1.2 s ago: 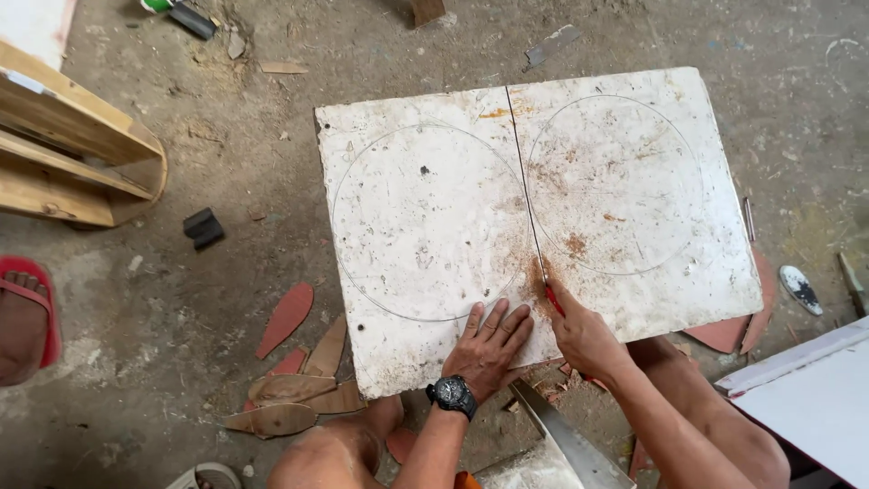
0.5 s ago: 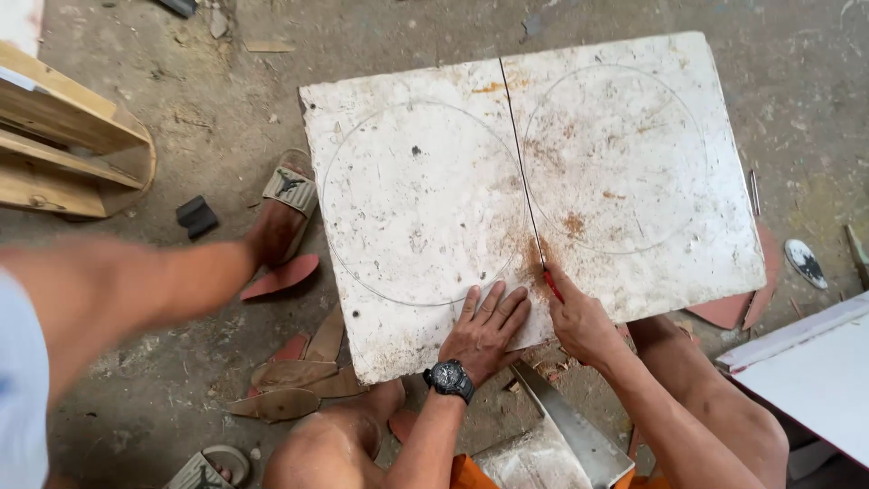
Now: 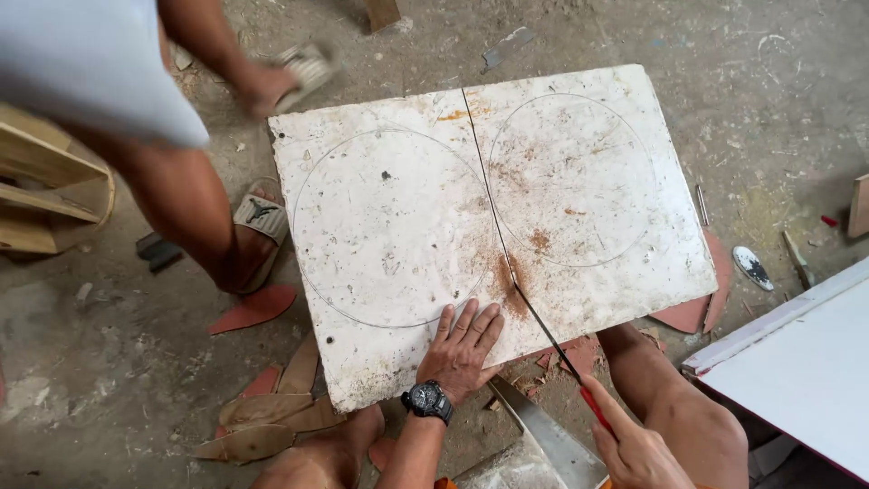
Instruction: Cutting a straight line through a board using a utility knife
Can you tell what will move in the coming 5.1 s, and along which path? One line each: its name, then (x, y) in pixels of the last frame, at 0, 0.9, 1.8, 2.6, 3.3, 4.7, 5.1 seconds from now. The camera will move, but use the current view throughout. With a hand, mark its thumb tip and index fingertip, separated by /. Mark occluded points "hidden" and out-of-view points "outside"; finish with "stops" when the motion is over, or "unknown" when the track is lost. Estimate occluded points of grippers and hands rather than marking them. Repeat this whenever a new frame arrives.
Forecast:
red-handled saw knife: (582, 388) (572, 368) (566, 360) (564, 361) (572, 378) (557, 354) (531, 308)
right hand: (595, 425)/(587, 374) (579, 390)/(571, 347) (572, 383)/(563, 342) (567, 381)/(559, 341) (578, 410)/(569, 357) (565, 379)/(555, 338) (537, 330)/(526, 292)

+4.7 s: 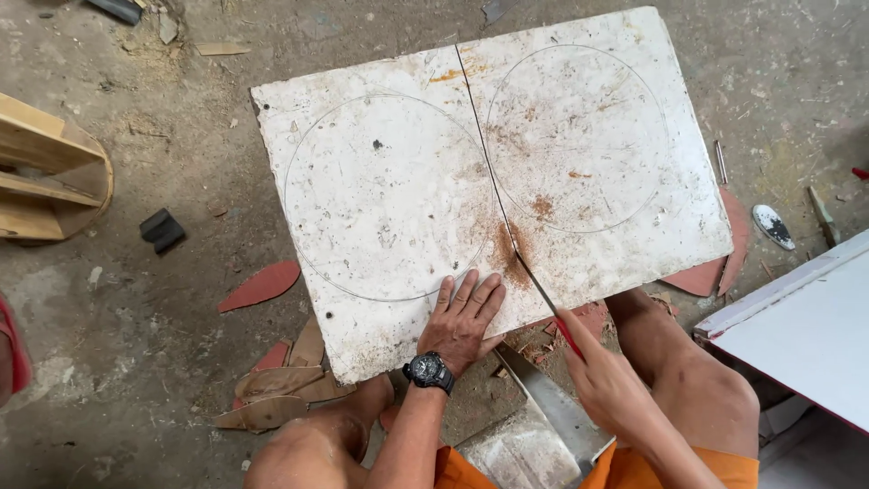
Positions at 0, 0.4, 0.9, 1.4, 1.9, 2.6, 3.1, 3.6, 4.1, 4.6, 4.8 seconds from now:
red-handled saw knife: (559, 322) (533, 276) (589, 359) (533, 278) (535, 285) (562, 321) (573, 332) (530, 267) (575, 332) (547, 289) (594, 353)
right hand: (568, 347)/(558, 305) (539, 298)/(528, 259) (595, 392)/(582, 336) (538, 305)/(529, 262) (547, 310)/(535, 267) (565, 344)/(556, 299) (577, 356)/(567, 316) (531, 287)/(519, 253) (579, 358)/(565, 309) (552, 320)/(542, 278) (605, 385)/(588, 334)

